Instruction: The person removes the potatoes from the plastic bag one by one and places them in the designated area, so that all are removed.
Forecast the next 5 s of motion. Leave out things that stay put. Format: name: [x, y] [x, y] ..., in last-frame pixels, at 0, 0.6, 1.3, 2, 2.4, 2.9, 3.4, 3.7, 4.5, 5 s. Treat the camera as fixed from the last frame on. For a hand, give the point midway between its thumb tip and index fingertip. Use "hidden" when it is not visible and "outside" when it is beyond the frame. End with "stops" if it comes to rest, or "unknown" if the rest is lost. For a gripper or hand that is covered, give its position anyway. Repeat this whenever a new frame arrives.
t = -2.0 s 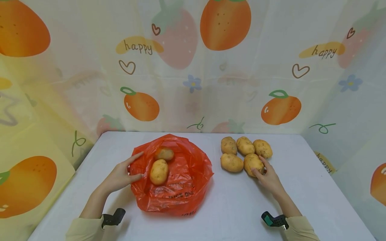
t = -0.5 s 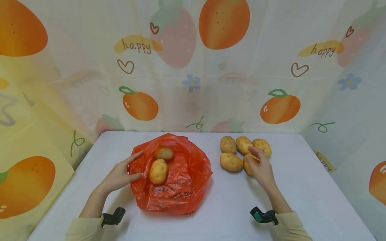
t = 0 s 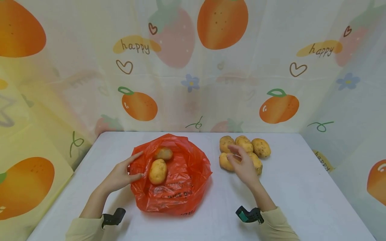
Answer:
right hand: [224, 150] [199, 151] [176, 153] [166, 152] [163, 155] [158, 161] [156, 165] stops

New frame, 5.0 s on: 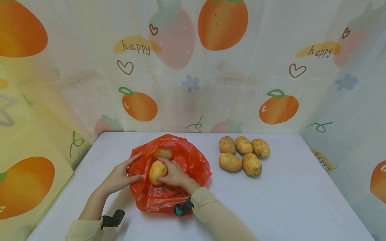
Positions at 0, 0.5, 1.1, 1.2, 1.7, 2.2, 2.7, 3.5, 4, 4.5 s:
oval yellow potato: [158, 173] [159, 172] [162, 165] [163, 164] [168, 163] [177, 162] [191, 162] [215, 167] [225, 177] [233, 183]
right hand: [154, 167] [154, 167] [158, 161] [159, 160] [165, 159] [176, 159] [191, 159] [215, 165] [224, 174] [231, 179]

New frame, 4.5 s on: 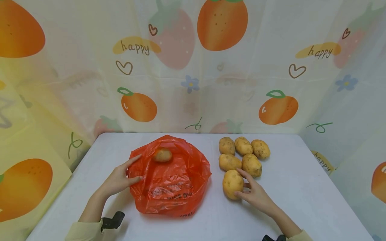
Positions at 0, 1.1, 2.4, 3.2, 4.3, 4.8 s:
right hand: [231, 180] [234, 181] [239, 180] [237, 168] [198, 160] [184, 153]

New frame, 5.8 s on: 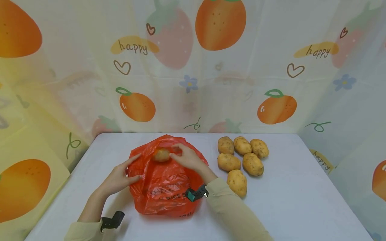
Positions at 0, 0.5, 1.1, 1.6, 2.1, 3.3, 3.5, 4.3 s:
right hand: [168, 150] [165, 150] [163, 152] [162, 152] [158, 154] [157, 153] [158, 154] [163, 155]

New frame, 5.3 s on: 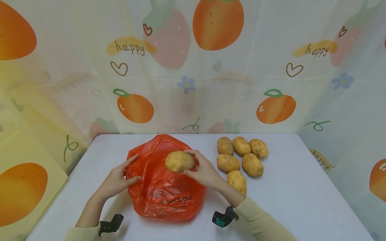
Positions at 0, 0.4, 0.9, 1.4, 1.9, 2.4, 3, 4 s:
long brownish-yellow potato: [180, 161] [196, 160] [218, 165] [246, 171] [259, 179] [262, 184] [262, 188] [262, 187]
right hand: [181, 161] [197, 160] [220, 166] [246, 172] [259, 178] [263, 185] stops

